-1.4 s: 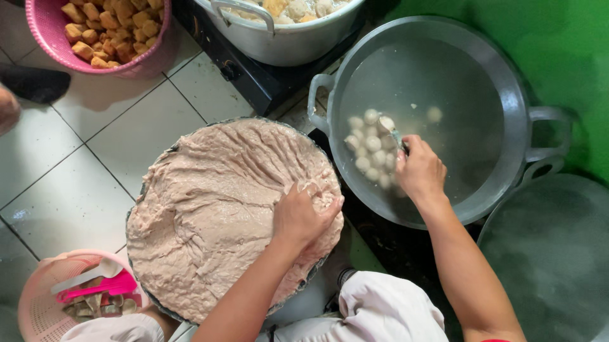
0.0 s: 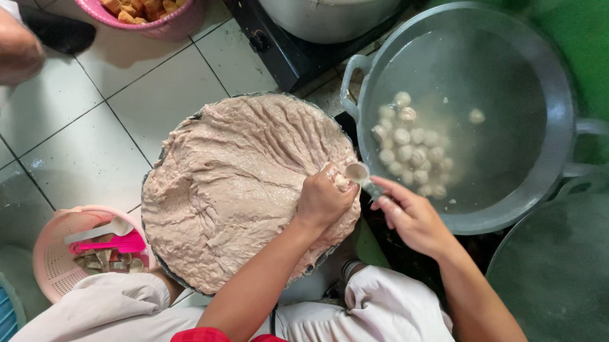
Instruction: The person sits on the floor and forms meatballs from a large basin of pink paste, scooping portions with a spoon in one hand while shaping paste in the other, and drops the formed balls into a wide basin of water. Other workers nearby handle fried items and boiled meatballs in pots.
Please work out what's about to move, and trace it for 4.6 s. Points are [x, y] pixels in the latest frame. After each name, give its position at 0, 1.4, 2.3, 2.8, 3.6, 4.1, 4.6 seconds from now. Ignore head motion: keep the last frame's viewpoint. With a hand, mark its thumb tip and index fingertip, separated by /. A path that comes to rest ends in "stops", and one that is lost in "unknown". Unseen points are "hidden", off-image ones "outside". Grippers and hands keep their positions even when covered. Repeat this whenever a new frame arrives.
small metal scoop spoon with wrapped handle: [367, 182] [390, 167] [414, 153] [360, 192] [430, 142] [395, 167] [354, 198]
left hand: [355, 184]/[342, 172] [364, 213]/[355, 200] [295, 118]/[265, 104] [339, 187]/[332, 180] [343, 203]/[328, 188] [347, 188]/[338, 180] [342, 192]/[332, 183]
right hand: [385, 200]/[376, 177] [399, 184]/[396, 164] [409, 177]/[421, 156] [376, 211]/[369, 200] [423, 158]/[430, 140] [405, 183]/[405, 175] [369, 207]/[360, 199]

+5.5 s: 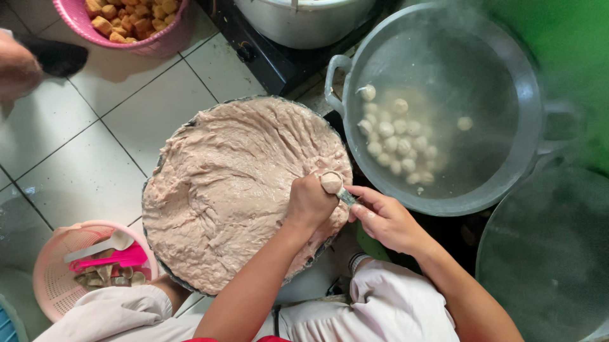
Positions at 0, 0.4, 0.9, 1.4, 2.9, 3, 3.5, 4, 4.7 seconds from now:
small metal scoop spoon with wrapped handle: [343, 193] [415, 132] [381, 168] [312, 269] [412, 167] [440, 162] [377, 192] [368, 200] [360, 205]
left hand: [337, 184]/[332, 178] [334, 224]/[301, 188] [346, 195]/[311, 156] [338, 193]/[313, 169] [344, 198]/[328, 188] [346, 201]/[331, 190] [351, 194]/[339, 180] [350, 197]/[338, 188] [348, 196]/[340, 188]
right hand: [356, 208]/[344, 188] [408, 145]/[420, 120] [394, 200]/[396, 167] [380, 301]/[340, 255] [413, 185]/[414, 166] [435, 177]/[443, 157] [395, 208]/[388, 192] [386, 215]/[376, 198] [372, 224]/[364, 201]

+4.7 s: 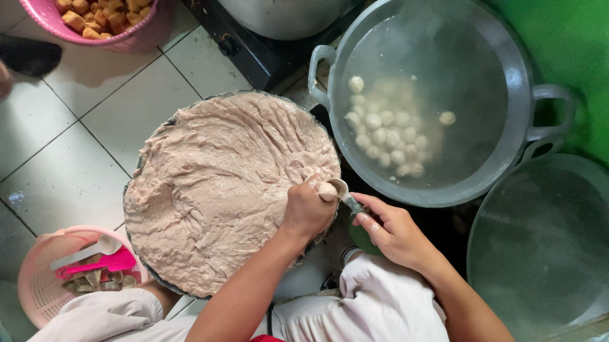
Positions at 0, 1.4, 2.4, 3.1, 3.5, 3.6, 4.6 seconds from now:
small metal scoop spoon with wrapped handle: [348, 199] [209, 300] [343, 202] [408, 121] [400, 133] [362, 163] [371, 136]
left hand: [336, 190]/[329, 182] [339, 212]/[334, 198] [335, 195]/[327, 193] [315, 184]/[288, 166] [330, 176]/[318, 173] [332, 175]/[320, 174] [329, 175]/[316, 167]
right hand: [361, 217]/[352, 195] [295, 316]/[262, 262] [359, 222]/[348, 201] [411, 137]/[418, 121] [401, 155]/[403, 146] [378, 178]/[375, 168] [379, 155]/[378, 140]

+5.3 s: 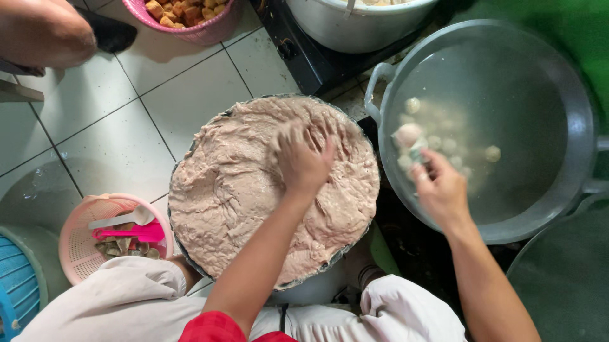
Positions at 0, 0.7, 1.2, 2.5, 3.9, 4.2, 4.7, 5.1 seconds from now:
small metal scoop spoon with wrapped handle: [417, 150] [388, 210] [320, 209] [437, 135] [382, 194] [372, 205] [473, 143] [436, 173]
left hand: [333, 141]/[303, 126] [361, 182]/[341, 177] [357, 189]/[347, 180] [366, 199]/[346, 178] [367, 193]/[353, 181] [363, 196]/[357, 184] [247, 150]/[210, 144] [355, 178]/[338, 174]
right hand: [416, 169]/[419, 154] [441, 267]/[430, 207] [413, 272]/[377, 210] [439, 155]/[446, 140] [396, 210]/[391, 196] [386, 218]/[377, 209] [466, 160]/[478, 151] [427, 191]/[442, 175]

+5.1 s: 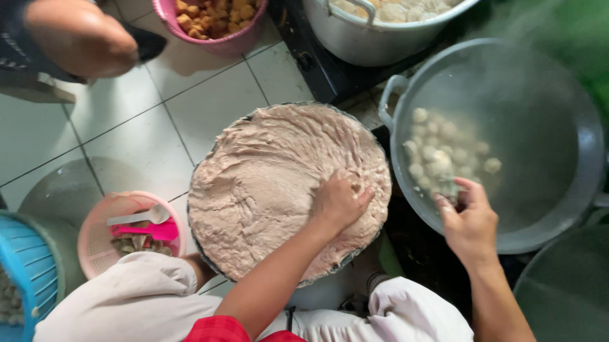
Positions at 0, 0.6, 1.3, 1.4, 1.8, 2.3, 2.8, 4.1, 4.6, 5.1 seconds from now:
small metal scoop spoon with wrapped handle: [446, 181] [384, 212] [499, 163] [499, 168] [405, 206] [405, 209] [450, 188] hidden hidden hidden
left hand: [368, 183]/[352, 179] [380, 201]/[375, 192] [373, 207]/[360, 195] [374, 206]/[359, 195] [381, 201]/[370, 194] [381, 207]/[369, 195] [384, 204]/[371, 192] [351, 221]/[341, 200] [318, 237]/[313, 207] [269, 262]/[267, 232]
right hand: [438, 198]/[453, 183] [397, 229]/[388, 211] [489, 181]/[503, 166] [488, 186]/[503, 170] [418, 227]/[413, 212] [418, 224]/[412, 205] [450, 211]/[452, 191] outside unknown

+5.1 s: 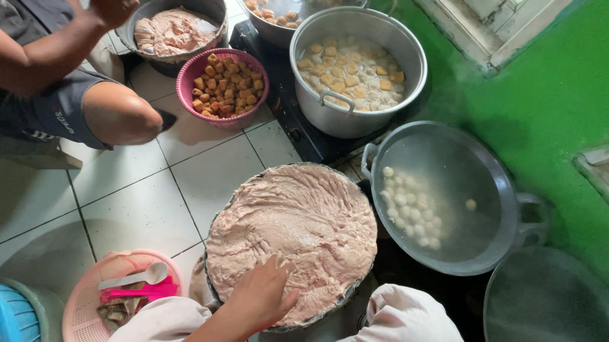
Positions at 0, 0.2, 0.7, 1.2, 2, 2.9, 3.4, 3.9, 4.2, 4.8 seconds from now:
small metal scoop spoon with wrapped handle: hidden hidden hidden [376, 79] [414, 89] [419, 93] [310, 141] [126, 222] [252, 169] hidden
wire skimmer with bamboo handle: hidden hidden [405, 88] [360, 87] [375, 80] [371, 83] [166, 130] [23, 245] [158, 157] [430, 69]
scoopful of boiled tofu and meatballs: hidden hidden hidden [339, 59] [343, 27] [331, 22] [76, 96] outside [27, 91] outside
left hand: [296, 292]/[290, 268] [303, 295]/[298, 270] [302, 288]/[297, 267] [303, 279]/[303, 256] [302, 273]/[295, 256] [300, 274]/[298, 263] [310, 250]/[313, 248] unknown
right hand: [583, 308]/[574, 306] [585, 269]/[573, 265] [397, 120]/[400, 125] [363, 85]/[357, 98] [402, 95]/[372, 94] [405, 108]/[374, 106] [227, 150]/[197, 159] [144, 253]/[107, 259] [263, 204]/[211, 197] [453, 90]/[419, 85]

